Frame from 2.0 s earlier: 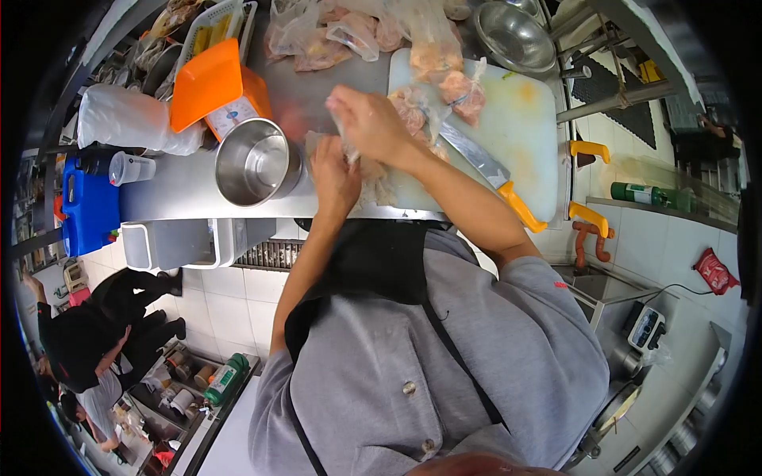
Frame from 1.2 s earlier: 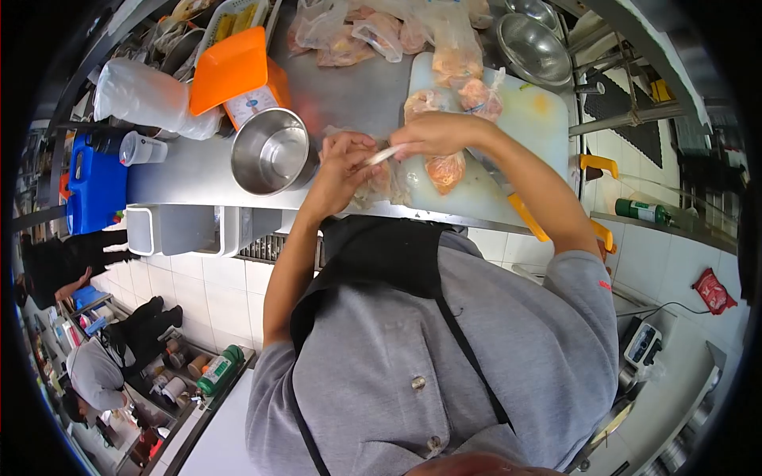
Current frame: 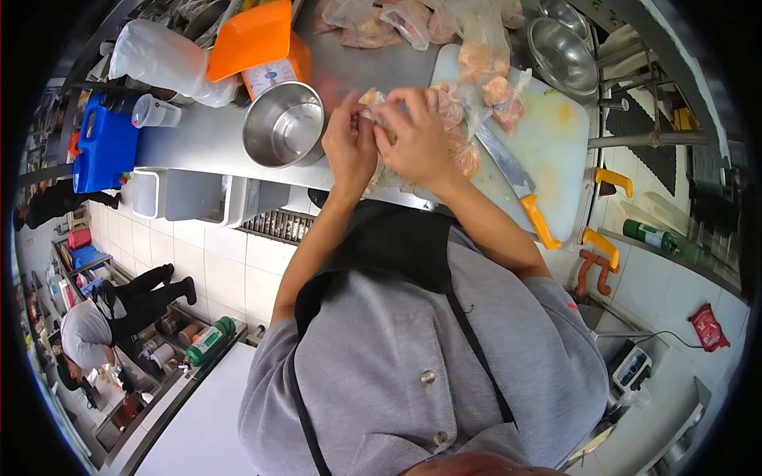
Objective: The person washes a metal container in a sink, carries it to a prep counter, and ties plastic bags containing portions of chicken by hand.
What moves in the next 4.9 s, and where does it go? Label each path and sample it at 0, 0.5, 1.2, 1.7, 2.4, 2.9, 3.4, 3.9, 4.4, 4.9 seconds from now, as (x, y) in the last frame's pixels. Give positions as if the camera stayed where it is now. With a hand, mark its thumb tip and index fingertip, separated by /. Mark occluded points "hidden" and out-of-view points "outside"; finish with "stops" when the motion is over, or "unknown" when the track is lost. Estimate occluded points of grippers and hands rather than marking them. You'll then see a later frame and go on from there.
plastic bag of chicken: (371, 109) (377, 127) (378, 124) (373, 129) (377, 141) (395, 144) stops
plastic bag of chicken: (370, 31) (370, 31) (370, 31) (370, 31) (370, 31) (361, 29) (370, 32) (425, 153) (432, 169) (444, 151)
left hand: (364, 116)/(365, 104) (371, 123)/(374, 119) (374, 121)/(375, 115) (376, 142)/(381, 142) (376, 136)/(380, 128) (400, 149)/(401, 127) (357, 85)/(334, 65) (431, 137)/(432, 130) (430, 151)/(431, 138) (448, 155)/(446, 138)
right hand: (380, 126)/(379, 109) (380, 129)/(383, 117) (383, 131)/(389, 126) (384, 140)/(388, 134) (384, 145)/(379, 131) (362, 32)/(357, 16) outside (406, 74)/(418, 75) (419, 120)/(427, 110) (466, 86)/(466, 81)

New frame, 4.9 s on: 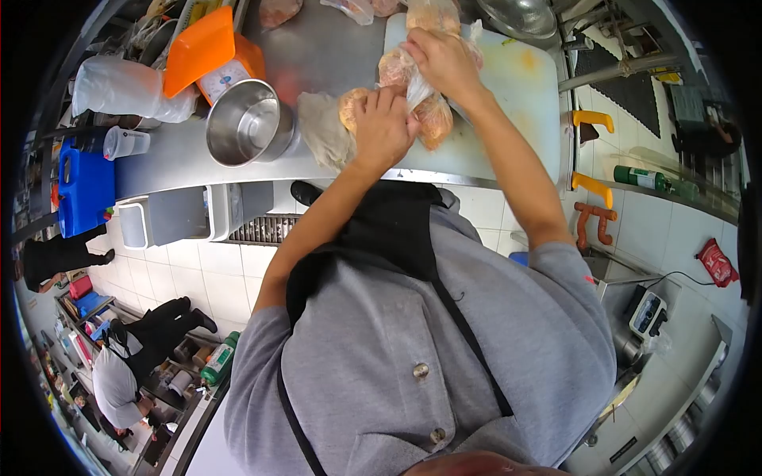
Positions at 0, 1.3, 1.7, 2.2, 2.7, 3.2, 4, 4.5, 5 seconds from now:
plastic bag of chicken: (408, 117) (373, 110) (378, 125) (379, 121) (383, 123) (395, 127) stops
plastic bag of chicken: (432, 15) (432, 15) (432, 15) (432, 15) (432, 15) (430, 20) (414, 96) (417, 100) (408, 78)
left hand: (410, 118)/(404, 101) (359, 84)/(359, 73) (373, 85)/(376, 81) (376, 97)/(371, 82) (381, 97)/(387, 93) (371, 78)/(371, 76) (413, 72)/(409, 54) (413, 93)/(408, 71) (401, 66)/(411, 55)
right hand: (412, 45)/(412, 40) (379, 74)/(374, 62) (382, 96)/(387, 87) (387, 100)/(395, 94) (398, 107)/(394, 100) outside (387, 39)/(385, 10) (426, 27)/(431, 5) (445, 89)/(441, 96)

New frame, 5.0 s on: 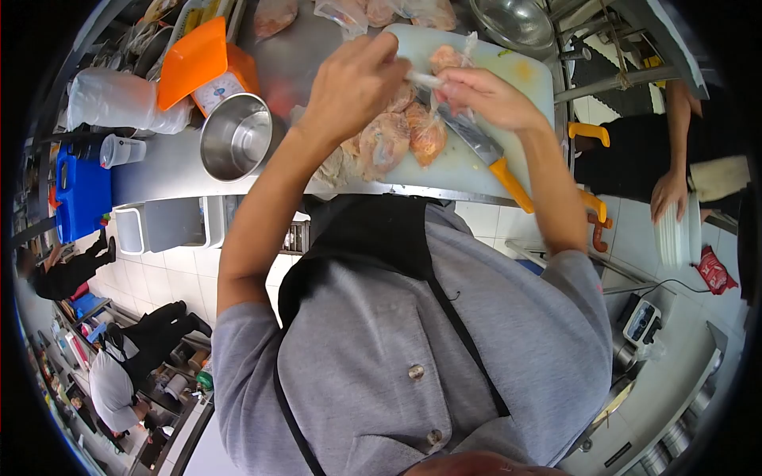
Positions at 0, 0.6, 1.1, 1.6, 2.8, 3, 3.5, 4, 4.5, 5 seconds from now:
plastic bag of chicken: (401, 93) (379, 105) (384, 112) (376, 123) (381, 121) (391, 123) (344, 67) (219, 160) (244, 144) (244, 144)
plastic bag of chicken: (342, 14) (342, 14) (342, 14) (342, 14) (342, 14) (342, 14) (336, 1) outside (344, 27) (400, 109)
left hand: (392, 84)/(402, 73) (374, 85)/(377, 76) (384, 89)/(382, 83) (377, 83)/(375, 76) (369, 86)/(373, 77) (379, 83)/(386, 80) (319, 53)/(329, 37) (184, 139)/(191, 132) (327, 72)/(284, 49) (389, 91)/(382, 85)
right hand: (436, 108)/(433, 114) (387, 85)/(380, 75) (396, 106)/(400, 95) (385, 98)/(396, 91) (387, 98)/(383, 84) (393, 90)/(385, 78) (329, 41)/(327, 30) (315, 16)/(306, 1) outside (375, 54)/(368, 54)

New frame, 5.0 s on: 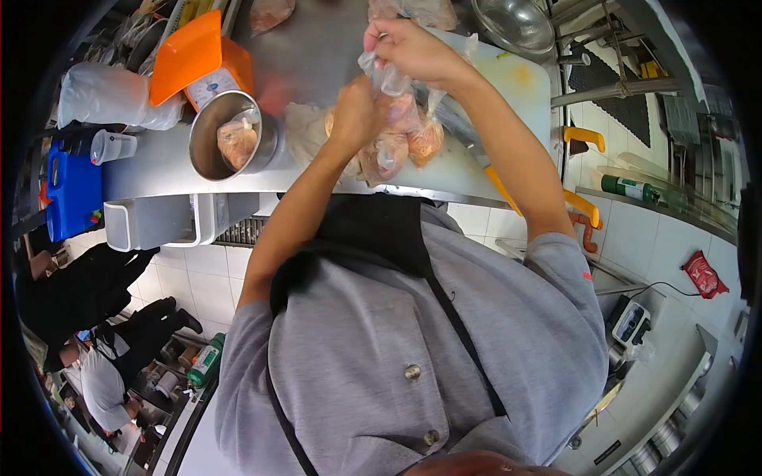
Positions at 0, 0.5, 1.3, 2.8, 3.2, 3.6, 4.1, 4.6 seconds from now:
plastic bag of chicken: (396, 109) (402, 122) (395, 119) (422, 155) (416, 149) (397, 144) (385, 140) (382, 147)
left hand: (387, 91)/(379, 84) (392, 99)/(390, 86) (384, 104)/(385, 93) (394, 140)/(420, 133) (390, 141)/(401, 138) (373, 133)/(386, 122) (367, 107)/(371, 103) (376, 110)/(378, 102)
right hand: (374, 53)/(367, 53) (376, 50)/(366, 48) (410, 41)/(405, 18) (378, 86)/(339, 84) (398, 121)/(377, 116) (380, 112)/(365, 110) (388, 116)/(381, 104) (387, 124)/(392, 115)

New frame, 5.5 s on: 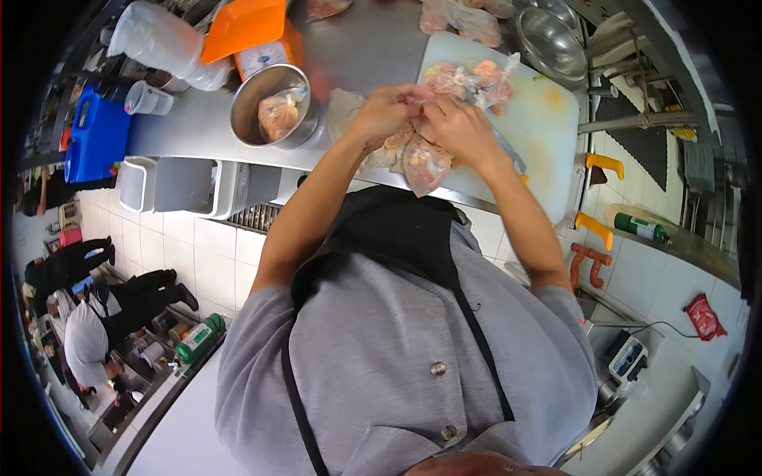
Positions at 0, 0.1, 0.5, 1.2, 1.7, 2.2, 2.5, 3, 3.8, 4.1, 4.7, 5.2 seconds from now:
round steel container: (273, 106) (273, 106) (273, 106) (273, 106) (273, 106) (273, 106) (273, 106) (273, 106) (273, 106) (273, 106) (261, 114) (198, 142)
plastic bag of chicken: (396, 140) (396, 140) (396, 140) (396, 129) (259, 121) (265, 119) (265, 119) (265, 119) hidden hidden hidden hidden
plastic bag of chicken: (425, 168) (425, 168) (425, 168) (425, 168) (425, 168) (425, 168) (429, 162) (223, 124) (252, 108) (246, 109) (226, 118) (171, 152)
plastic bag of chicken: (423, 129) (431, 130) (345, 105) (277, 100) (277, 100) hidden hidden hidden hidden hidden hidden hidden
plastic bag of chicken: (445, 81) (445, 81) (445, 81) (437, 98) (308, 50) (273, 90) (269, 88) (269, 88) hidden hidden hidden hidden
plastic bag of chicken: (459, 140) (459, 140) (459, 140) (459, 140) (459, 140) (454, 143) (452, 145) (340, 104) (283, 107) (283, 107) hidden hidden
plastic bag of chicken: (493, 84) (493, 84) (493, 84) (493, 84) (493, 84) (493, 84) (493, 84) (493, 84) (488, 85) (450, 63) (261, 93) (193, 115)
left hand: (421, 105)/(429, 105) (421, 103)/(430, 106) (328, 71)/(338, 63) (382, 126)/(407, 108) (252, 114)/(229, 105) (260, 109)/(246, 94) (425, 183)/(431, 136) (221, 130)/(210, 116) (242, 112)/(237, 95) (238, 104)/(235, 98) (237, 121)/(215, 117) (183, 158)/(179, 151)
right hand: (429, 123)/(433, 111) (433, 116)/(438, 108) (341, 56)/(326, 50) (453, 98)/(422, 82) (304, 49)/(304, 24) (290, 92)/(268, 78) (468, 135)/(445, 121) (347, 124)/(340, 81) (481, 81)/(489, 59) (434, 58)/(446, 35) (271, 102)/(276, 64) (211, 117)/(221, 96)

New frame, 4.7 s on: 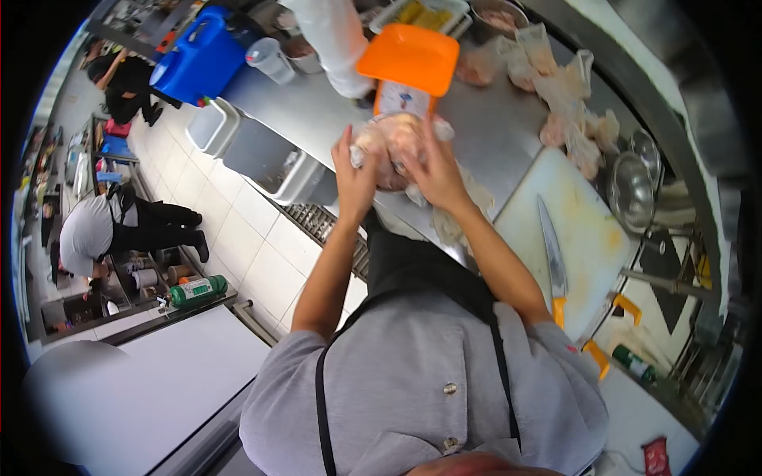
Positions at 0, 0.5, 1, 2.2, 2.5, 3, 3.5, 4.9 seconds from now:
round steel container: (393, 155) (317, 141) (299, 89) stops
plastic bag of chicken: (370, 148) (294, 139) (274, 89) stops
plastic bag of chicken: (411, 143) (329, 116) (301, 72) stops
plastic bag of chicken: (480, 65) (480, 65) (480, 65) (490, 121) (431, 193) (413, 161) (438, 174) (422, 168)
left hand: (371, 150)/(349, 131) (300, 149)/(293, 137) (280, 106)/(268, 94) (414, 178)/(403, 150) (443, 187)/(435, 159) (415, 177)/(415, 165) (426, 179)/(426, 165) (418, 157)/(419, 154)
right hand: (411, 153)/(429, 121) (340, 125)/(354, 109) (381, 166)/(387, 157) (504, 98)/(492, 93) (432, 157)/(428, 152) (413, 152)/(413, 140) (489, 139)/(494, 129) (421, 168)/(424, 162)

